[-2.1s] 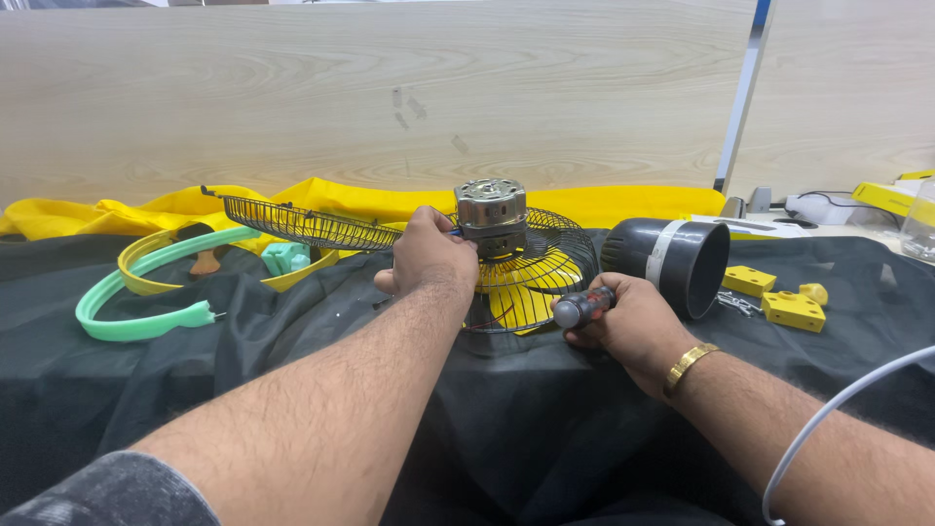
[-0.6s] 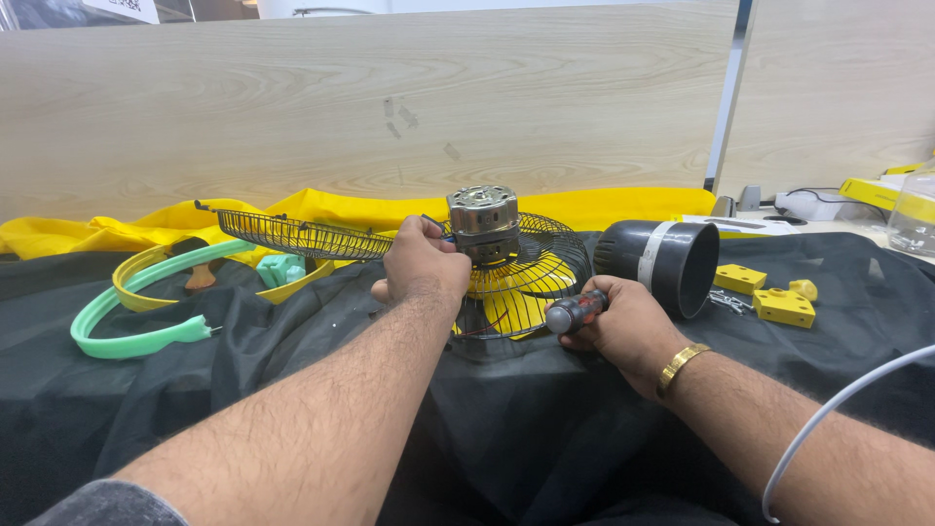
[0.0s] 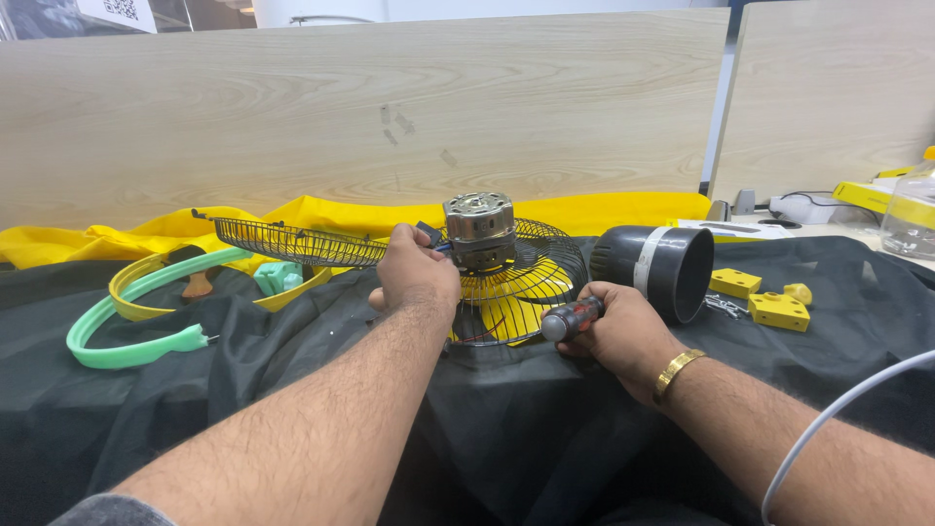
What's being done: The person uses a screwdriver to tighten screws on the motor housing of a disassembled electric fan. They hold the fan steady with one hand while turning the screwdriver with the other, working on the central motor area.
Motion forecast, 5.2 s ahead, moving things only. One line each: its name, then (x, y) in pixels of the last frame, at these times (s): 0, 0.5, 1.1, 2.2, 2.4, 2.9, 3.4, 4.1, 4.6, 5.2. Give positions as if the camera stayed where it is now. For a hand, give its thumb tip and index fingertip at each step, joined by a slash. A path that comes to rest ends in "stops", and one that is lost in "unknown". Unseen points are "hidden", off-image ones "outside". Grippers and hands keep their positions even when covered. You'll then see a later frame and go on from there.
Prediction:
left hand: (439, 266)/(431, 244) (441, 273)/(436, 248) (447, 277)/(433, 244) (449, 276)/(436, 244) (461, 264)/(435, 245) (463, 271)/(438, 250) (449, 271)/(441, 246) (455, 266)/(444, 247) (463, 265)/(443, 250) (469, 269)/(446, 252)

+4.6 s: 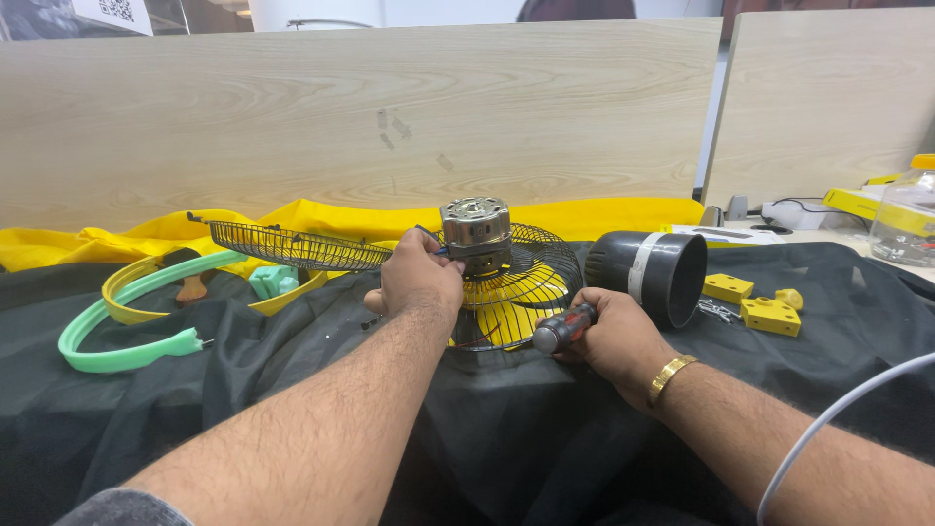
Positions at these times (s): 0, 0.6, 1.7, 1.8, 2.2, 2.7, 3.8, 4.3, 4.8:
left hand: (459, 269)/(439, 255) (465, 274)/(442, 257) (460, 274)/(451, 273) stops

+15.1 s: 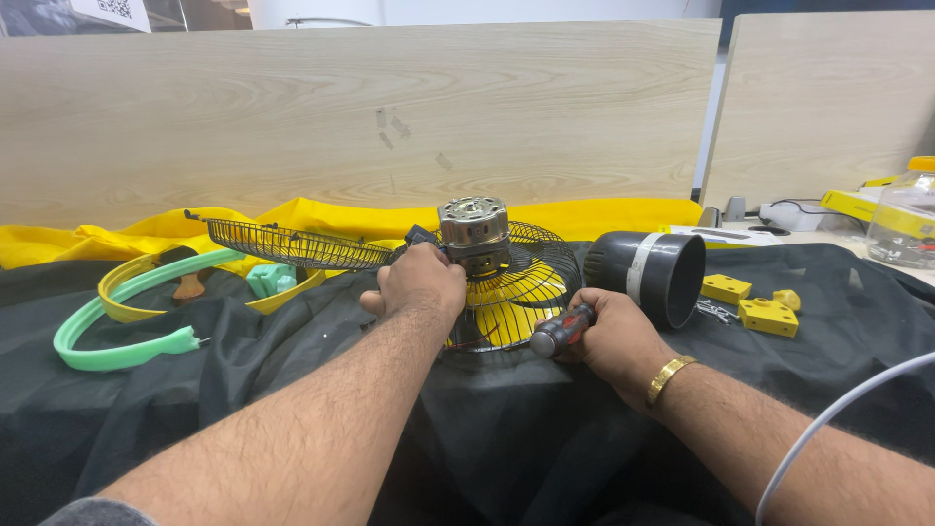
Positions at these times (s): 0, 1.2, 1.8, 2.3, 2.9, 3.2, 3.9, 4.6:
red and black screwdriver: (564, 329) (564, 329) (563, 331) (563, 330) (563, 330) (563, 328) (595, 322) (605, 318)
left hand: (459, 273)/(445, 272) (456, 272)/(444, 274) (459, 277)/(436, 258) (443, 271)/(435, 263) (436, 275)/(434, 256) (496, 262)/(488, 254) (542, 356)/(530, 331) (542, 341)/(532, 330)
right hand: (553, 342)/(558, 329) (554, 339)/(559, 330) (558, 340)/(555, 330) (554, 343)/(556, 329) (549, 336)/(555, 328) (553, 338)/(553, 328) (554, 307)/(575, 320) (556, 330)/(583, 321)

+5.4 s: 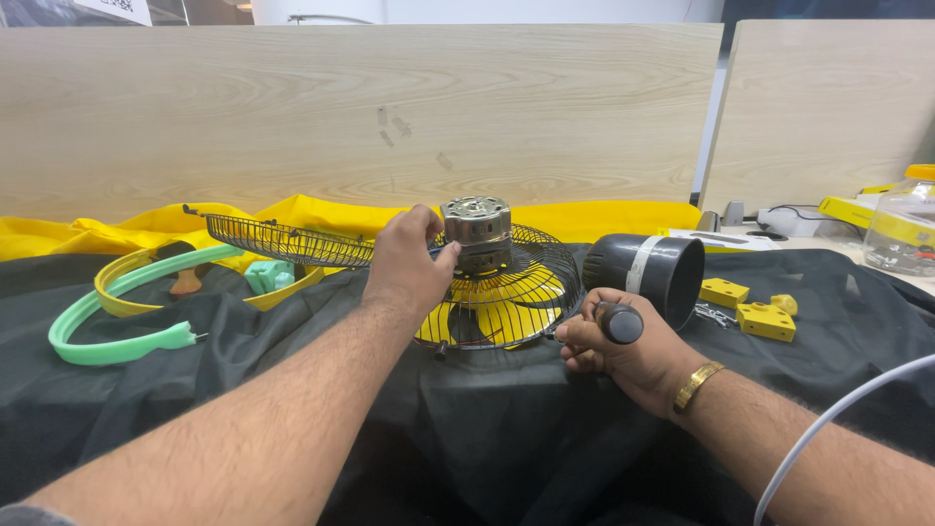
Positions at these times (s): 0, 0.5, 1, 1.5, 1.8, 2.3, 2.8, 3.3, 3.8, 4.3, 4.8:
red and black screwdriver: (618, 320) (653, 297) (787, 290) (735, 272) (715, 247) (625, 346) (615, 348) (590, 353) (647, 313) (702, 311) (761, 262)
black motor cover with white tape: (644, 276) (644, 276) (653, 259) stops
left hand: (453, 247)/(436, 234) (458, 264)/(445, 251) (457, 264)/(451, 260) (458, 273)/(449, 265) (443, 273)/(444, 262) (468, 279)/(449, 258) (475, 244)/(454, 249) (458, 234)/(445, 236) (557, 246)/(544, 253) (615, 324)/(612, 315) (626, 280)/(619, 265)
right hand: (560, 327)/(588, 321) (590, 311)/(620, 312) (744, 292)/(765, 292) (724, 300)/(748, 292) (677, 263)/(685, 279) (591, 327)/(631, 349) (587, 329)/(628, 350) (581, 343)/(615, 348) (618, 305)/(625, 317) (639, 304)/(675, 308) (738, 287)/(753, 279)

